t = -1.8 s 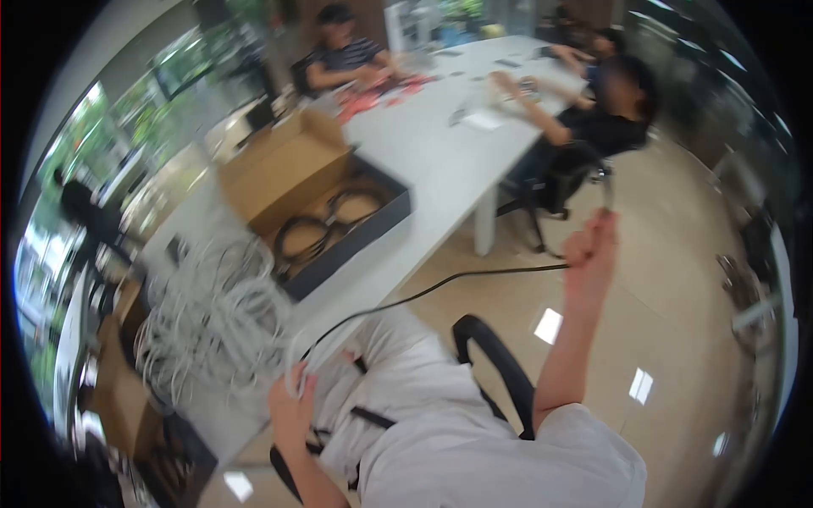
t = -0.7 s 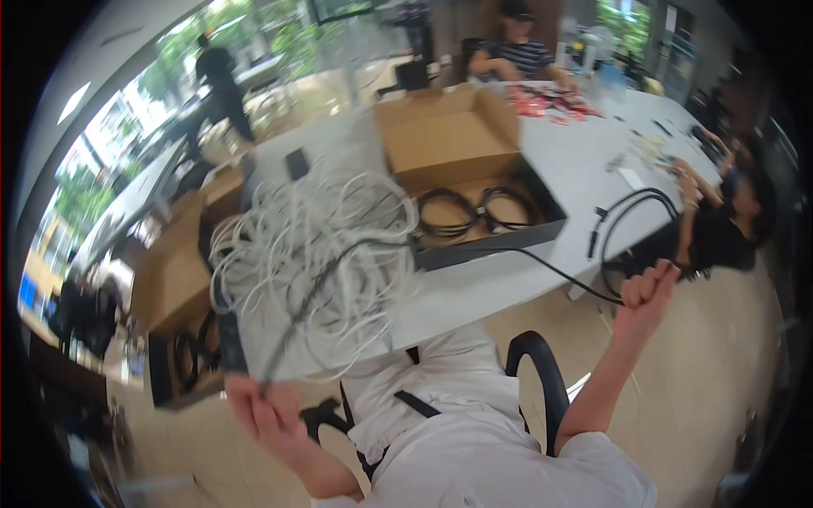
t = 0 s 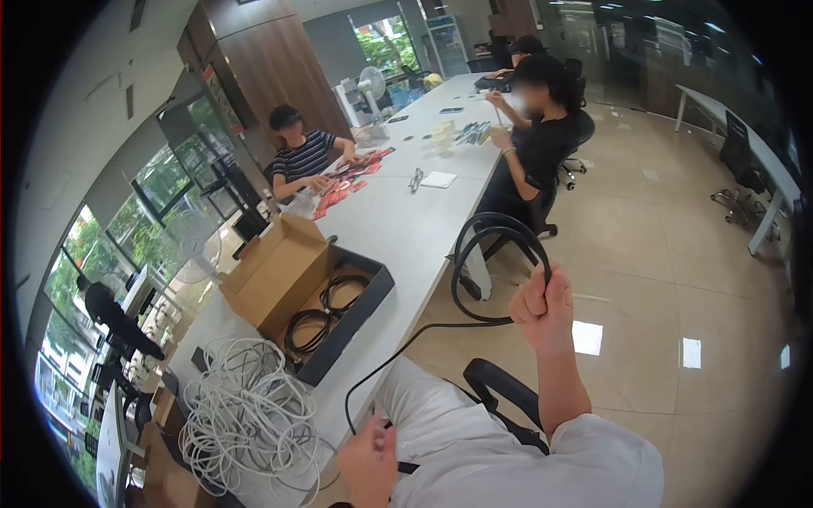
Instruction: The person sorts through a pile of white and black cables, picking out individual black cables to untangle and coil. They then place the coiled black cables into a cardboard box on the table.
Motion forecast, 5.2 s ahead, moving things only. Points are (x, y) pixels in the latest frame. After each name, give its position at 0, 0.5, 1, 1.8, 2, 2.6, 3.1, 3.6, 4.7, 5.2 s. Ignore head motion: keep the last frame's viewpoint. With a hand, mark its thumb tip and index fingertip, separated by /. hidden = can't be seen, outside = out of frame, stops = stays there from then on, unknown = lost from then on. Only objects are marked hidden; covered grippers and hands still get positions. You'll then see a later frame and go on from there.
black cable: (493, 279) (384, 299) (348, 323) (367, 359) (343, 365) (312, 395) (352, 387) (361, 383) (361, 358) (381, 370)
left hand: (398, 432)/(385, 428) (374, 400)/(370, 386) (325, 370)/(333, 356) (302, 353)/(337, 334) (300, 365)/(309, 346) (266, 391)/(277, 390) (345, 384)/(345, 381) (324, 386)/(315, 376) (338, 366)/(345, 367) (350, 366)/(368, 380)
right hand: (565, 272)/(537, 294) (446, 277)/(429, 305) (388, 292)/(380, 320) (391, 391)/(383, 378) (364, 403)/(358, 391) (342, 432)/(329, 421) (364, 395)/(338, 363) (367, 375)/(367, 372) (371, 355)/(370, 357) (380, 359)/(368, 334)

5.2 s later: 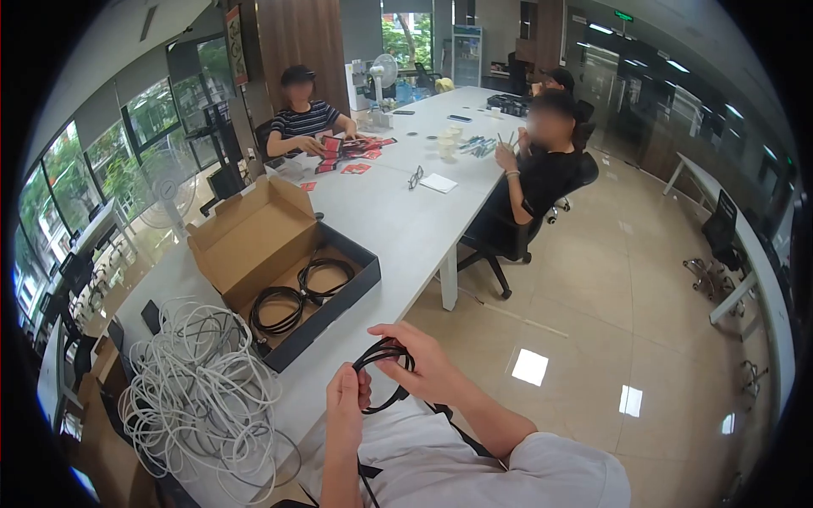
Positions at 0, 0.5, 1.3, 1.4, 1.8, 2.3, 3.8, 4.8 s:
black cable: (381, 375) (354, 389) (352, 387) (338, 380) (297, 385) (278, 390) (286, 383) (293, 384)
left hand: (345, 365)/(361, 383) (310, 381)/(328, 402) (303, 381)/(323, 409) (289, 382)/(311, 408) (255, 391)/(280, 413) (243, 398)/(267, 418) (249, 393)/(274, 413) (255, 395)/(281, 415)
right hand: (383, 363)/(374, 333) (352, 355)/(340, 355) (354, 351)/(345, 341) (361, 349)/(355, 328) (472, 469)/(443, 457) outside outside outside

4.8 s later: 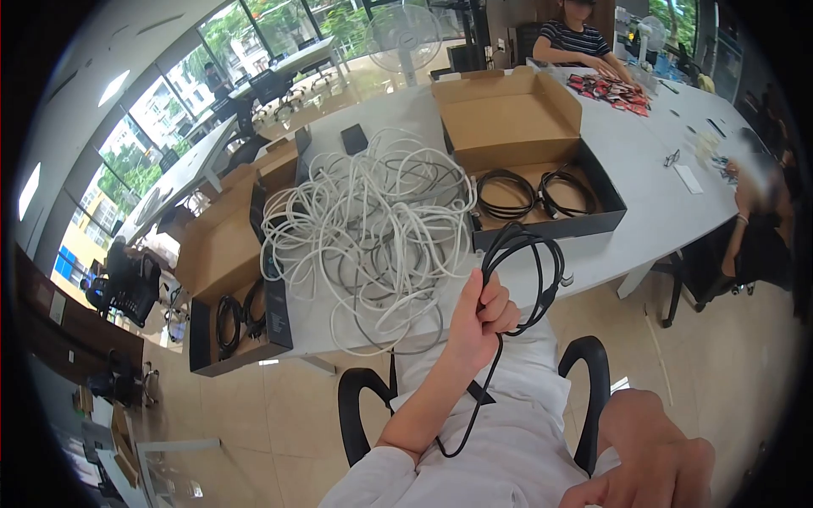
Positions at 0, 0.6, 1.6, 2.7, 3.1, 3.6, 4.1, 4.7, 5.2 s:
black cable: (521, 282) (516, 275) (418, 253) (564, 315) (552, 324) (514, 307) (544, 315) (564, 338) (544, 322)
left hand: (471, 267)/(482, 304) (467, 260)/(478, 296) (352, 293)/(397, 320) (526, 287)/(530, 328) (511, 296)/(511, 337) (460, 287)/(471, 327) (523, 297)/(521, 320) (548, 333)/(556, 296) (532, 329)/(518, 249)

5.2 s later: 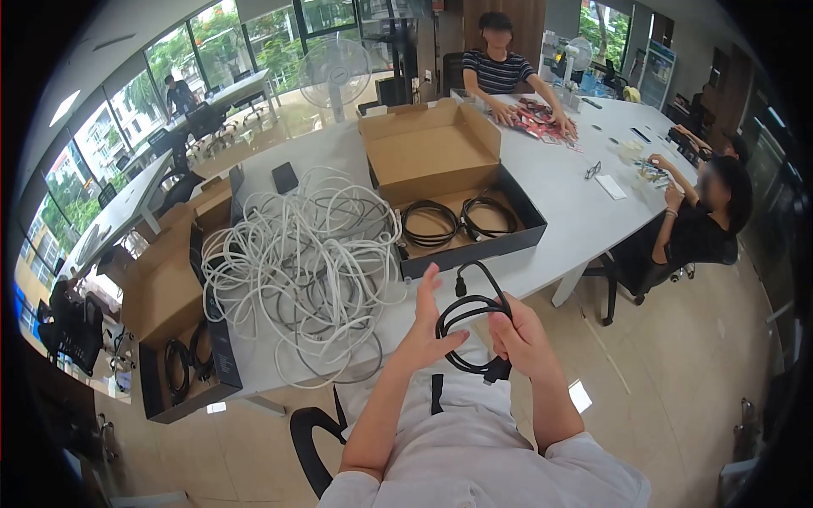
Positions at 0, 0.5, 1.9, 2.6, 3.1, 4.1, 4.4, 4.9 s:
black cable: (474, 333) (483, 341) (479, 322) (482, 327) (480, 320) (507, 306) stops
left hand: (465, 342)/(443, 271) (466, 343)/(470, 290) (410, 301)/(429, 309) (453, 303)/(474, 315) (452, 303)/(462, 309) (481, 324)/(479, 314) (476, 323)/(474, 313) (478, 319)/(473, 310)
right hand: (492, 315)/(488, 324) (502, 327)/(502, 332) (501, 301)/(504, 311) (496, 320)/(490, 327) (487, 326)/(491, 330) (541, 284)/(527, 297) (536, 285)/(524, 294) (535, 286)/(524, 293)

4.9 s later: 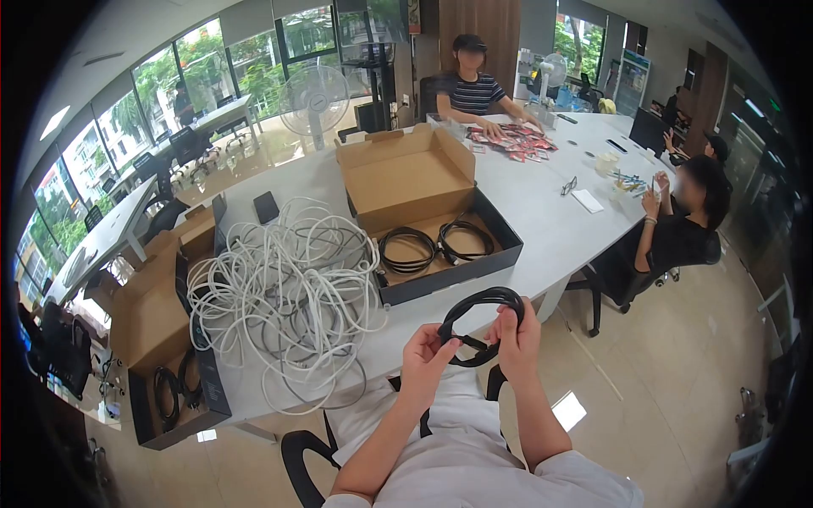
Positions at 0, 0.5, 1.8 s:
black cable: (483, 326) (474, 329) (420, 315)
left hand: (455, 342)/(450, 333) (449, 339)/(450, 329) (384, 324)/(398, 336)
right hand: (509, 307)/(499, 314) (498, 318)/(491, 319) (468, 334)/(461, 319)

